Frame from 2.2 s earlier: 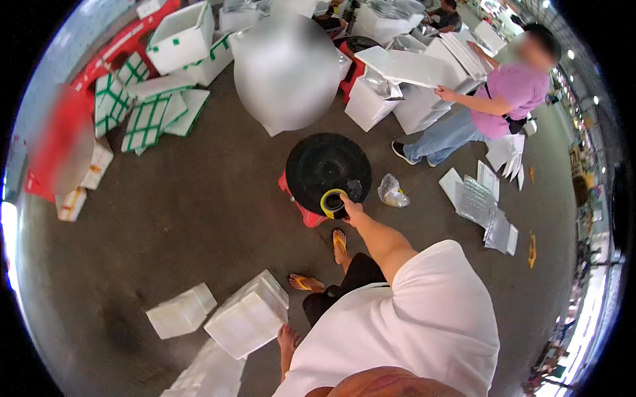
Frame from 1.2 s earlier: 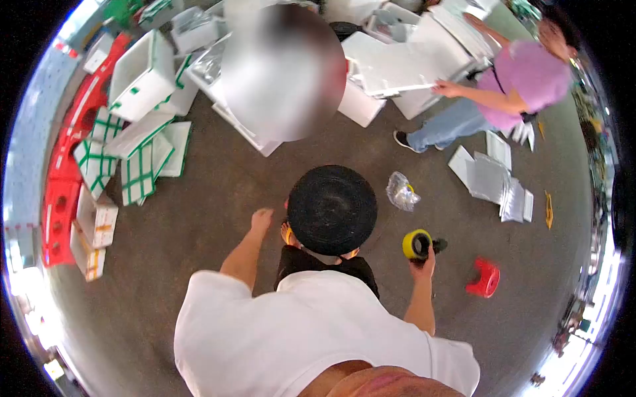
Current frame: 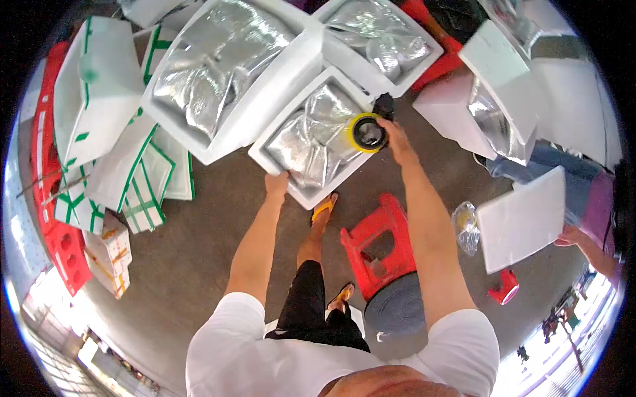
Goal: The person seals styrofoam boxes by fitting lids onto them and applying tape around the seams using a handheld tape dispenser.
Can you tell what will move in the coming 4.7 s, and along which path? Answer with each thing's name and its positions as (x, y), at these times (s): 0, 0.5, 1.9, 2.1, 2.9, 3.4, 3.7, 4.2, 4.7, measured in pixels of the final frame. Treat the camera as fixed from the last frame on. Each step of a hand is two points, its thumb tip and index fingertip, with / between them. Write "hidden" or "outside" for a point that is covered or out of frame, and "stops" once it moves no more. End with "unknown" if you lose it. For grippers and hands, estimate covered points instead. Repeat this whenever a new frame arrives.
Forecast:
tape dispenser with yellow roll: (369, 132) (442, 324) (451, 374) (473, 376) (456, 349) (456, 355) (458, 342) (478, 352) (476, 341)
white foam box with foil liner: (313, 139) (359, 244) (403, 325) (403, 325) (433, 345) (437, 362) (438, 376) (440, 366) (456, 352)
white foam lid: (522, 218) (522, 218) (453, 363) (465, 369) (439, 349) (438, 352) (439, 361) (442, 363) (449, 352)
round black turntable: (399, 306) (399, 306) (399, 306) (399, 306) (399, 306) (399, 306) (399, 306) (412, 311) (417, 311)
left hand: (287, 172)/(284, 171) (296, 284)/(295, 269) (441, 349)/(439, 330) (448, 371)/(444, 358) (407, 364)/(402, 351) (399, 364)/(386, 351) (427, 381)/(438, 378) (434, 366)/(456, 366) (448, 356)/(464, 355)
right hand: (380, 119)/(375, 122) (460, 322)/(457, 303) (460, 379)/(460, 369) (484, 377)/(483, 368) (467, 356)/(470, 337) (468, 362)/(467, 342) (470, 348)/(466, 330) (490, 352)/(487, 344) (486, 342)/(486, 328)

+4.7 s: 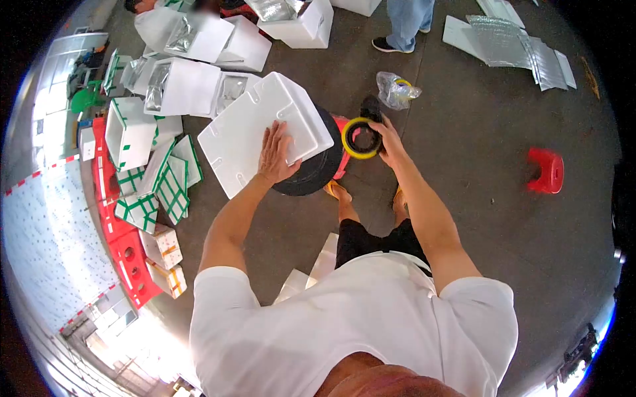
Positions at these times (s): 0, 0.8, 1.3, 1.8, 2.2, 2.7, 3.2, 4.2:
tape dispenser with yellow roll: (363, 136) (341, 124) (346, 137) (357, 158) (367, 170) (372, 180) (361, 145) (336, 114)
left hand: (298, 158)/(292, 135) (300, 150)/(294, 123) (300, 146)/(291, 119) (339, 135)/(333, 127) unknown
right hand: (370, 124)/(372, 116) (350, 106)/(346, 101) (351, 118)/(346, 117) (366, 133)/(356, 135) (374, 145)/(364, 148) (375, 155)/(364, 161) (368, 126)/(368, 118) (339, 97)/(341, 89)

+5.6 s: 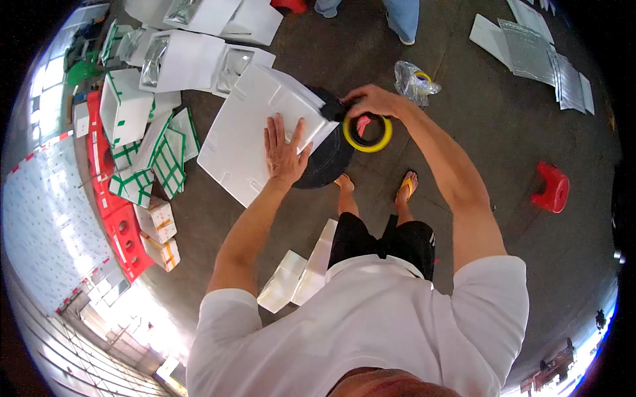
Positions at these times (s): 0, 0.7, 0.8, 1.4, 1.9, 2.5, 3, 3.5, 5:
tape dispenser with yellow roll: (364, 127) (314, 117) (333, 136) (370, 181) (373, 128) (365, 98) (390, 201) (360, 137) (358, 117)
white foam box with foil liner: (278, 133) (274, 157) (275, 157) (295, 172) (303, 158) (316, 138) (309, 127) (284, 126) (309, 161)
white foam lid: (261, 136) (259, 159) (259, 158) (271, 170) (281, 157) (296, 137) (293, 128) (264, 125) (294, 161)
round black turntable: (313, 144) (319, 141) (316, 133) (311, 115) hidden hidden hidden (315, 157) hidden
left hand: (308, 143)/(303, 118) (289, 133)/(275, 115) (290, 131)/(274, 114) (270, 116)/(248, 123) unknown
right hand: (349, 115)/(341, 104) (298, 106)/(297, 93) (319, 126)/(311, 112) (369, 164)/(368, 147) (362, 117)/(352, 101) (360, 77)/(358, 62) (384, 196)/(380, 173) (347, 122)/(340, 107) (372, 108)/(388, 97)

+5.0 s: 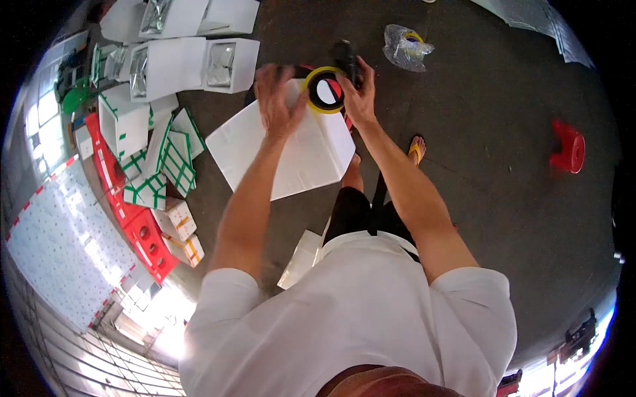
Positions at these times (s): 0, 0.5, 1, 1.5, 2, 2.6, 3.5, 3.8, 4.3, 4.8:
tape dispenser with yellow roll: (328, 87) (341, 66) (352, 81) (351, 132) (330, 94) (344, 97) (389, 155) (365, 100) (355, 101) (346, 151)
white foam box with foil liner: (286, 141) (285, 130) (272, 119) (260, 112) (264, 123) (271, 117) (303, 128) (300, 119) (281, 113) (268, 114)
white foam lid: (272, 144) (270, 129) (256, 119) (243, 116) (244, 124) (247, 120) (273, 129) (266, 115) (252, 113) (247, 115)
round black turntable: hidden hidden (317, 135) (304, 126) (311, 120) (317, 114) hidden hidden (336, 134) (315, 120)
left hand: (305, 92)/(287, 69) (259, 75)/(242, 61) (261, 88)/(241, 84) (294, 132)/(280, 95) (290, 112)/(265, 84) (292, 111)/(266, 83) (292, 72)/(254, 65) (322, 109)/(293, 71) (306, 113)/(277, 77) (266, 71)/(225, 73)
right hand: (339, 75)/(357, 60) (354, 53)/(374, 41) (368, 70)/(388, 62) (362, 113)/(370, 102) (319, 85)/(316, 71) (333, 89)/(325, 76) (384, 148)/(380, 130) (361, 95)/(357, 80) (352, 90)/(351, 79) (333, 153)/(324, 137)

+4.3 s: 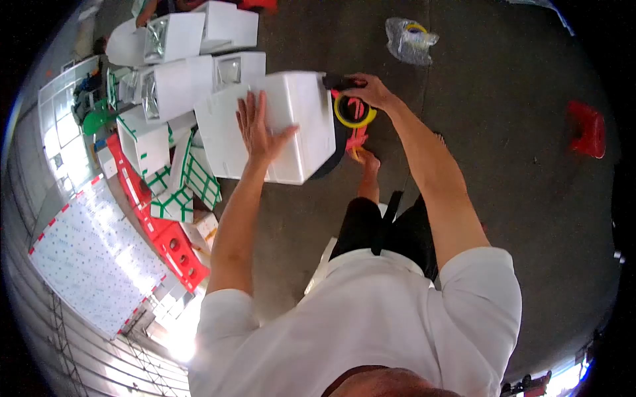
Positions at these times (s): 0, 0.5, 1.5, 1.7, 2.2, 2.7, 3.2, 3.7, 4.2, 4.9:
tape dispenser with yellow roll: (353, 105) (349, 159) (229, 131) (210, 182) (251, 202) (373, 82) (325, 70) (343, 116) (306, 108) (279, 100)
white foam box with foil liner: (270, 129) (262, 130) (231, 180) (186, 193) (226, 159) (240, 152) (245, 157) (237, 149) (232, 143) (221, 163)
white foam lid: (241, 132) (241, 133) (228, 180) (201, 214) (229, 199) (260, 183) (209, 177) (259, 128) hidden hidden
round black turntable: (328, 144) (306, 131) (250, 181) (252, 185) (255, 192) (276, 143) (262, 89) (282, 127) (285, 151) (278, 142)
left hand: (296, 125)/(261, 93) (252, 88)/(216, 95) (185, 144)/(205, 148) (158, 196)/(181, 185) (187, 187)/(201, 178) (206, 99)/(182, 105) (262, 142)/(234, 108) (227, 104)/(202, 97) (215, 99)/(192, 94) (265, 184)/(249, 152)
right hand: (347, 94)/(346, 82) (335, 163)/(325, 146) (233, 116)/(225, 118) (205, 172)/(203, 163) (245, 188)/(247, 184) (375, 48)/(367, 42) (300, 58)/(291, 51) (322, 110)/(308, 96) (285, 101)/(276, 90) (254, 97)/(247, 89)

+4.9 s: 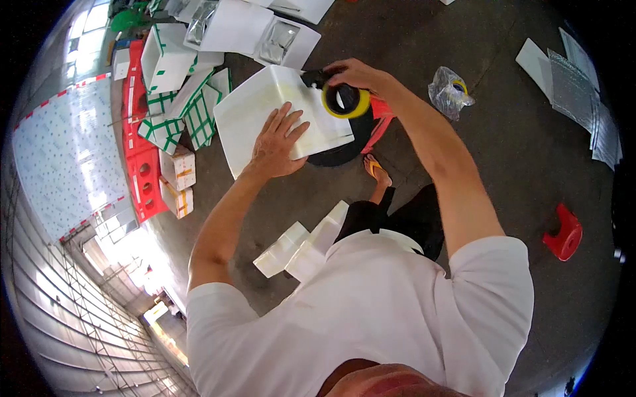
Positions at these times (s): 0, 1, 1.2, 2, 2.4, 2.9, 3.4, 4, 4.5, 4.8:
tape dispenser with yellow roll: (344, 96) (368, 204) (364, 123) (390, 112) (395, 135) (388, 147) (358, 101) (376, 133) (396, 164) (371, 157)
white foam box with foil liner: (278, 121) (307, 131) (306, 132) (321, 108) (305, 114) (294, 119) (300, 114) (310, 123) stops
white foam lid: hidden (321, 155) (321, 151) (345, 131) (270, 134) (257, 145) hidden hidden (270, 155) (326, 158)
round black turntable: (336, 131) (345, 101) (344, 88) (360, 86) (356, 105) (350, 110) (346, 117) (349, 94) (351, 105) (353, 99)
left hand: (305, 156)/(308, 125) (256, 69)/(253, 71) (245, 69)/(242, 73) (320, 131)/(326, 102) (272, 62)/(252, 57) (255, 63)/(239, 63) (354, 145)/(344, 110) (352, 100)/(335, 84) (267, 78)/(253, 74) (265, 74)/(248, 72)
right hand: (328, 84)/(322, 72) (363, 192)/(353, 174) (380, 112)/(397, 101) (379, 102)/(372, 93) (386, 124)/(381, 112) (379, 135)/(376, 121) (346, 92)/(342, 82) (370, 127)/(370, 111) (390, 154)/(385, 141) (379, 167)/(370, 151)

